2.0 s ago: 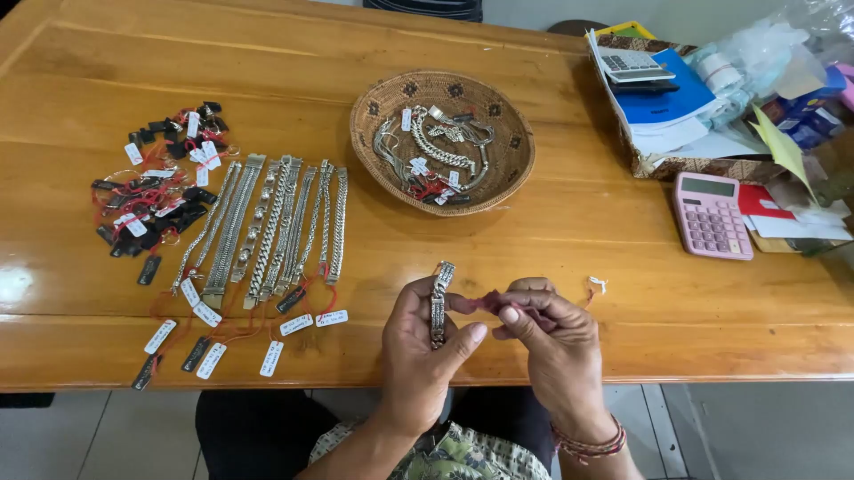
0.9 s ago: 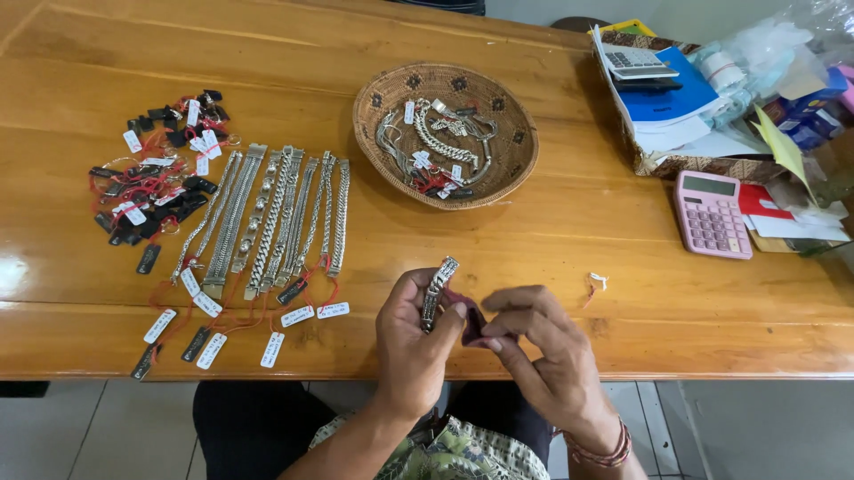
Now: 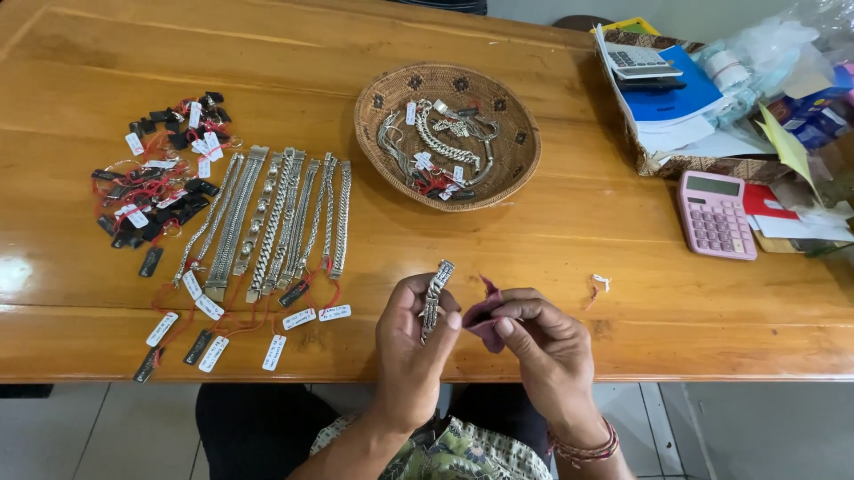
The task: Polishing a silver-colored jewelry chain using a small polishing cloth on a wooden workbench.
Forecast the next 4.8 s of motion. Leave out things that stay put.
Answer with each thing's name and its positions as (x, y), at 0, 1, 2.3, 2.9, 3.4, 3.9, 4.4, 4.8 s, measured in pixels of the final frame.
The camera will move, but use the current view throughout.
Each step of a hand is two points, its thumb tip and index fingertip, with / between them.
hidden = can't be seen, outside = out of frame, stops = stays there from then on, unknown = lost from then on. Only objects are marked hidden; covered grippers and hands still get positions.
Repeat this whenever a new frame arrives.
silver chain bracelet: (432, 299) (439, 297) (447, 292) (488, 288) (468, 303) (476, 301) (494, 287) (491, 285)
small maroon polishing cloth: (486, 317) (484, 327) (511, 315) (500, 300) (490, 299) (494, 300) (514, 296) (509, 289)
left hand: (455, 313)/(449, 292) (473, 307)/(460, 300) (447, 300)/(458, 278) (431, 282)/(427, 226) (466, 264)/(458, 285) (485, 261)/(482, 283) (504, 246)/(505, 258) (497, 234)/(491, 252)
right hand: (498, 321)/(490, 319) (486, 324)/(482, 319) (518, 319)/(527, 319) (503, 277)/(491, 331) (474, 302)/(461, 307) (491, 277)/(481, 322) (493, 288)/(482, 305) (480, 281)/(474, 297)

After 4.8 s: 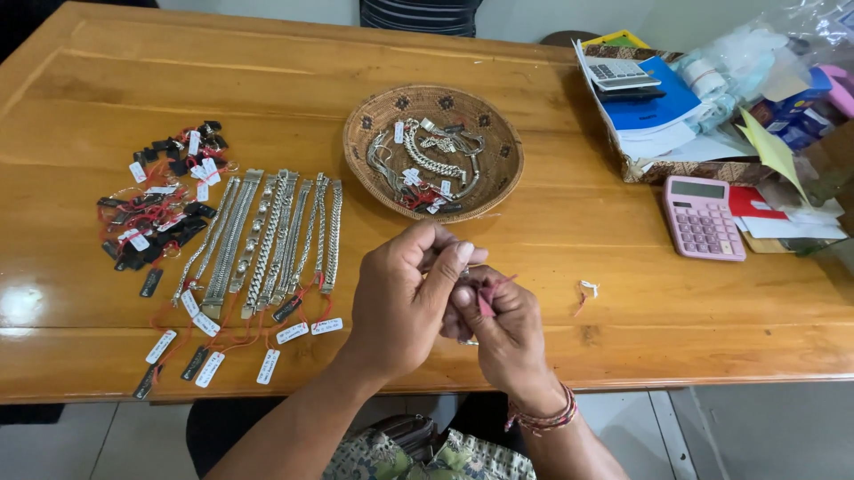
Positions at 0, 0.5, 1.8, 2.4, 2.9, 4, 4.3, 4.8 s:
silver chain bracelet: (466, 293) (456, 294) (449, 303) (434, 288) (426, 275) (430, 285) (433, 287) (420, 286)
small maroon polishing cloth: (486, 297) (483, 293) (457, 310) (443, 339) (443, 310) (447, 303) (455, 295) (441, 304)
left hand: (464, 244)/(463, 262) (455, 277)/(478, 289) (444, 255)/(469, 268) (425, 228)/(447, 233) (411, 212)/(434, 226) (413, 221)/(437, 238) (430, 228)/(448, 247) (407, 224)/(434, 237)
right hand: (457, 290)/(453, 306) (465, 281)/(447, 294) (450, 304)/(441, 318) (438, 305)/(418, 294) (454, 284)/(425, 295) (434, 289)/(422, 305) (444, 277)/(435, 316) (430, 296)/(415, 306)

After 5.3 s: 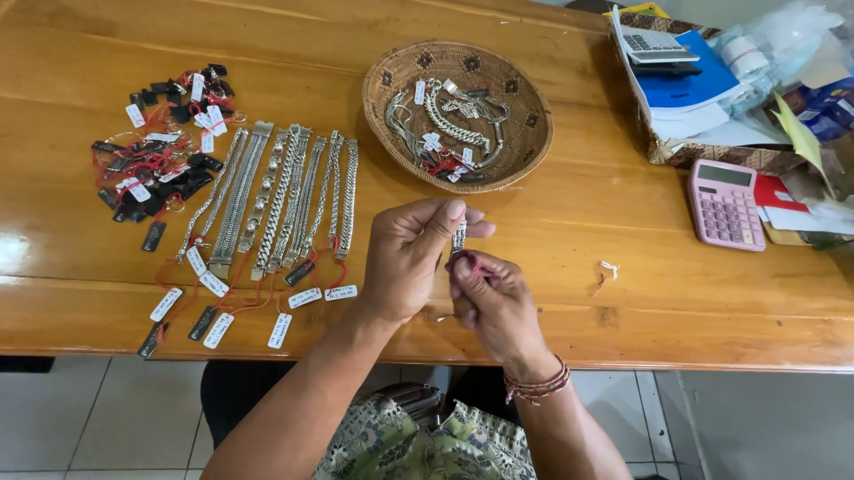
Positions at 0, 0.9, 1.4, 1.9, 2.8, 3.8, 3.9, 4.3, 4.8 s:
silver chain bracelet: (458, 256) (449, 274) (458, 256) (467, 264) (479, 252) (457, 250) (456, 250) (462, 248) (466, 251)
small maroon polishing cloth: (474, 269) (478, 278) (486, 283) (483, 293) (492, 267) (474, 277) (487, 280) (481, 276) (478, 275)
left hand: (463, 202)/(482, 210) (450, 223)/(458, 226) (461, 219)/(467, 223) (482, 217)/(471, 245) (479, 228)/(479, 254) (454, 199)/(463, 214) (453, 198)/(459, 218) (466, 204)/(468, 234) (473, 211)/(474, 237)
right hand: (463, 260)/(450, 276) (451, 282)/(442, 265) (464, 272)/(465, 270) (463, 281)/(458, 283) (485, 262)/(472, 290) (476, 274)/(475, 254) (478, 272)/(471, 266) (467, 276)/(474, 252) (467, 271)/(454, 282)

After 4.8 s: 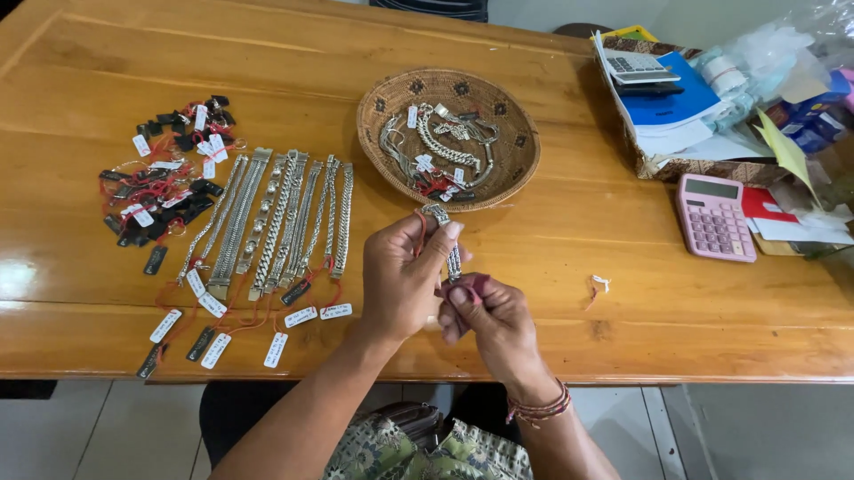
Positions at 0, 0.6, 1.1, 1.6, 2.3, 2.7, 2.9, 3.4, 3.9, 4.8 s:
silver chain bracelet: (454, 267) (458, 270) (459, 268) (455, 265) (447, 256) stops
small maroon polishing cloth: (467, 289) (471, 294) (477, 284) (466, 289) (460, 299) (459, 288) (456, 310) (456, 301) (463, 295) (468, 298)
left hand: (456, 228)/(459, 253) (464, 243)/(463, 228) (465, 246)/(464, 228) (459, 238)/(455, 220) (446, 221)/(445, 208) (446, 218)/(445, 198) (441, 212)/(439, 201) (443, 211)/(440, 199) (440, 205)/(441, 188) (438, 207)/(437, 195)
right hand: (456, 286)/(444, 297) (454, 296)/(442, 288) (459, 285)/(454, 295) (460, 282)/(451, 305) (446, 309)/(438, 275) (455, 290)/(442, 298) (443, 311)/(433, 303) (451, 303)/(439, 309) (456, 299)/(443, 302) (460, 302)/(439, 311)

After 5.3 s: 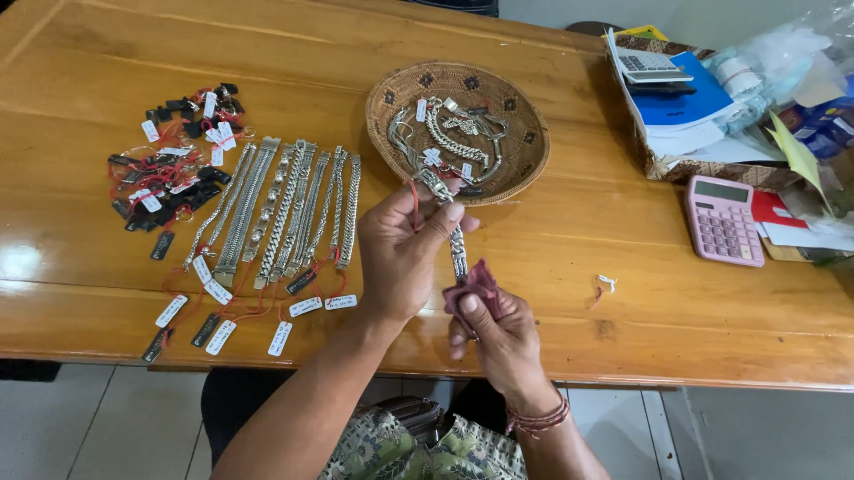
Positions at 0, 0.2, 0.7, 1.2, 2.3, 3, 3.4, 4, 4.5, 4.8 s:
silver chain bracelet: (458, 249) (458, 256) (459, 251) (441, 241) (476, 260) (471, 256) (470, 246) (490, 266) (466, 283) (460, 297)
small maroon polishing cloth: (472, 292) (466, 309) (473, 284) (457, 311) (516, 235) (509, 233) (549, 215) (495, 238) (484, 253) (497, 251)
left hand: (459, 206)/(457, 185) (464, 216)/(461, 195) (462, 213)/(466, 192) (432, 189)/(437, 169) (486, 233)/(499, 252) (496, 249)/(492, 279) (479, 251)/(500, 253) (490, 268)/(497, 289) (475, 264)/(478, 293) (483, 269)/(486, 302)
right hand: (468, 300)/(449, 304) (456, 313)/(443, 311) (470, 285)/(448, 303) (447, 315)/(442, 298) (506, 236)/(500, 258) (505, 227)/(493, 229) (555, 213)/(529, 210) (498, 223)/(486, 237) (480, 258)/(465, 251) (492, 262)/(479, 254)

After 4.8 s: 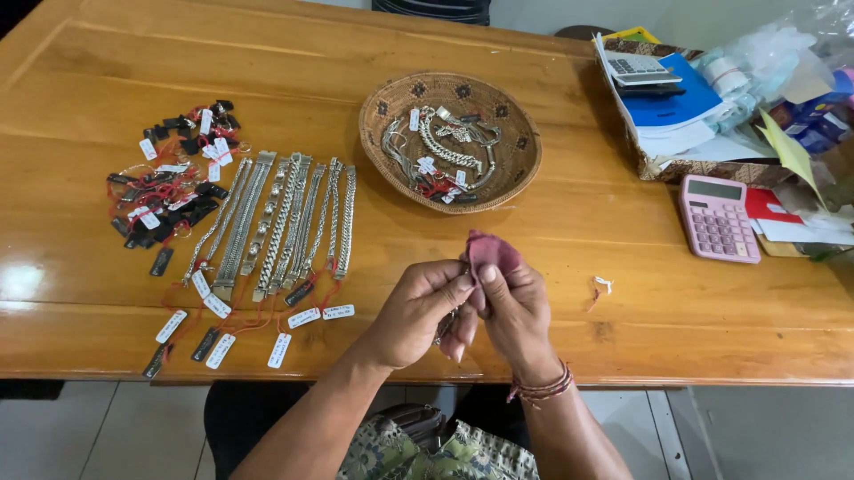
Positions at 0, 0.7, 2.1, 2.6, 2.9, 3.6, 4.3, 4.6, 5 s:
silver chain bracelet: (454, 304) (461, 287) (452, 271) (441, 280) (463, 289) (470, 301) (448, 299) (456, 318) (453, 296)
small maroon polishing cloth: (490, 257) (487, 257) (490, 268) (479, 281) (484, 261) (487, 260) (496, 277) (468, 289) (472, 285)
left hand: (474, 276)/(478, 308) (472, 295)/(477, 298) (447, 273)/(464, 264) (440, 264)/(456, 259) (456, 293)/(473, 258) (468, 318)/(474, 314) (453, 314)/(462, 274) (464, 320)/(483, 302) (449, 294)/(465, 275)
right hand: (484, 268)/(472, 260) (461, 256)/(463, 250) (495, 250)/(470, 244) (462, 281)/(462, 283) (474, 261)/(466, 270) (479, 255)/(468, 266) (493, 261)/(477, 272) (454, 285)/(466, 290) (465, 269)/(466, 284)

